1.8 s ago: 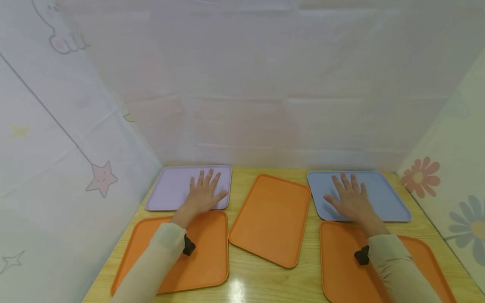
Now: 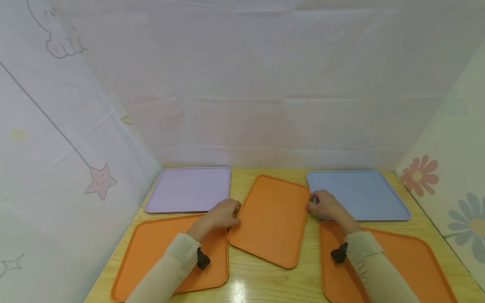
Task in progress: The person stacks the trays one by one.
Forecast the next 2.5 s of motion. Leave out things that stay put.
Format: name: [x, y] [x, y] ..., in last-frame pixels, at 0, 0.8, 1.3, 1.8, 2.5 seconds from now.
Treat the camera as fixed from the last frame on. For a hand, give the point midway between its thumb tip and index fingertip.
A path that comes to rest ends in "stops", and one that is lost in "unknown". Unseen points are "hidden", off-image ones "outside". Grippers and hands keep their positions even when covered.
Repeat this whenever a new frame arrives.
left hand: [235, 214] [236, 222] [235, 224] [235, 219] [235, 212]
right hand: [302, 203] [298, 202] [293, 197] [291, 194] [314, 198]

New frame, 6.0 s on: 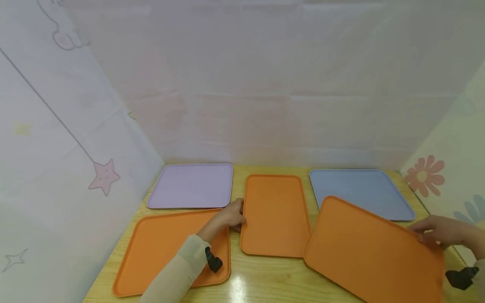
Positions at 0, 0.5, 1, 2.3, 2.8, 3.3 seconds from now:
orange tray: [374, 254] [352, 230] hidden [282, 202] stops
left hand: [239, 209] [239, 209] [241, 207] [241, 195] stops
right hand: [403, 237] [388, 228] unknown

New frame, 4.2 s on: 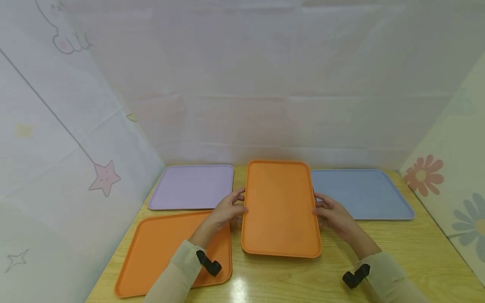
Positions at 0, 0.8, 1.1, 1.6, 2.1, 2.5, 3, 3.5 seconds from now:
right hand: [307, 201] [304, 205] [303, 206] [303, 209] [301, 208] [301, 208] [312, 204] [339, 198]

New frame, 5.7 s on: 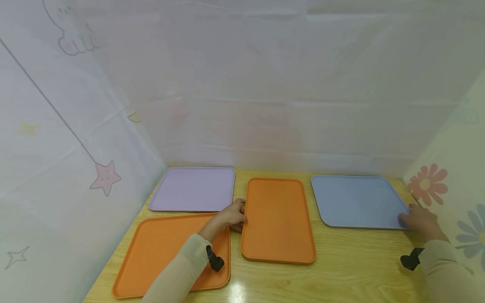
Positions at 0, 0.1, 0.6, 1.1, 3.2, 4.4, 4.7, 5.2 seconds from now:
light blue tray: [361, 201] hidden hidden hidden [336, 197] [300, 205] [297, 204] [293, 202]
left hand: [241, 211] [241, 211] [241, 211] [241, 211] [241, 203] [243, 193] [244, 196] [239, 198]

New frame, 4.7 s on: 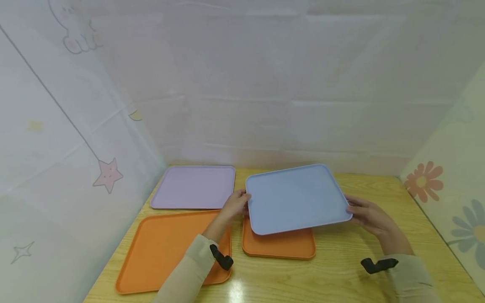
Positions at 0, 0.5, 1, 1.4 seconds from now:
light blue tray: [297, 199] [292, 197] [286, 192] [284, 192]
right hand: [338, 202] [333, 199] [319, 205] [299, 212]

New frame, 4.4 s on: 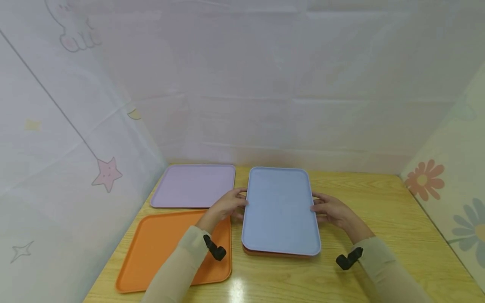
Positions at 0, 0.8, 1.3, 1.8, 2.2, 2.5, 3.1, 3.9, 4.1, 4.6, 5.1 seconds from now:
left hand: [243, 196] [243, 199] [241, 200] [219, 199] [185, 204] [160, 210] [142, 216] [135, 224] [132, 226] [131, 226] [129, 220]

